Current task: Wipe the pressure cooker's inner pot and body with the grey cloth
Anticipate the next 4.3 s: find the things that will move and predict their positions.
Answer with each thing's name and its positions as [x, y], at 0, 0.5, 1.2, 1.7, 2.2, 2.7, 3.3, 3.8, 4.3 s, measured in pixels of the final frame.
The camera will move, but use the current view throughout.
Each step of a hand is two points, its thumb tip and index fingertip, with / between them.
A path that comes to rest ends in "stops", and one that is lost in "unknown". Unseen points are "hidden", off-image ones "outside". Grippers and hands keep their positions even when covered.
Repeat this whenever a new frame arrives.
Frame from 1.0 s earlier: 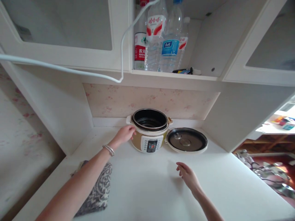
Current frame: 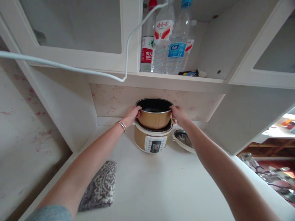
gold inner pot with black interior: [154, 112] [115, 106] [109, 139] stops
grey patterned cloth: [100, 187] [100, 187] [100, 187] [100, 187] [95, 184] [102, 200] [106, 220] [106, 215] outside
left hand: [142, 108]/[139, 110] [94, 109]/[89, 113] [92, 142]/[88, 146] [93, 143]/[90, 146] stops
right hand: [170, 105]/[169, 107] [135, 102]/[139, 107] [124, 136]/[125, 139] [121, 143]/[122, 143] [88, 220]/[89, 201] outside outside outside/[103, 208] outside

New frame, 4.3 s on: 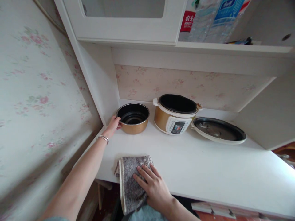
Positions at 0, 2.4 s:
grey patterned cloth: [135, 182] [132, 123]
left hand: [121, 119]/[120, 119] [123, 114]/[125, 113]
right hand: [146, 194]/[134, 175] [136, 127]/[135, 125]

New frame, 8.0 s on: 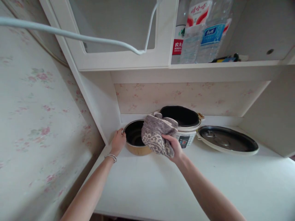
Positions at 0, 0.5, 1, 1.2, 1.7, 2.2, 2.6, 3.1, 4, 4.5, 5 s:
grey patterned cloth: [158, 134] [168, 151] [154, 151] [158, 147] [158, 147] [159, 146] [158, 146] [158, 144] [159, 145] [161, 145] [162, 146]
left hand: [124, 133]/[123, 129] [123, 136]/[125, 131] [128, 141]/[130, 137] [131, 141]/[132, 141] [140, 146]/[141, 144] [133, 143]/[135, 137] [131, 142]/[132, 140] [127, 140]/[129, 136] [129, 140]/[130, 137] [130, 140]/[132, 136] [137, 146]/[139, 143]
right hand: [162, 137]/[156, 137] [164, 154]/[165, 149] [151, 159]/[152, 148] [153, 154]/[155, 145] [153, 153]/[157, 144] [154, 152]/[159, 143] [152, 153]/[156, 144] [154, 151]/[155, 145] [154, 151]/[154, 148] [156, 151]/[157, 147] [156, 152]/[158, 147]

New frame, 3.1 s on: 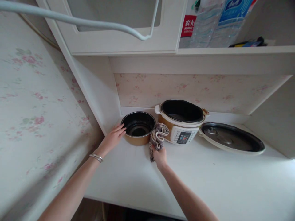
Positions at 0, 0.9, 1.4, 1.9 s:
left hand: [126, 133]/[128, 129] [127, 133]/[129, 131] [128, 134]/[131, 129] [135, 140]/[137, 137]

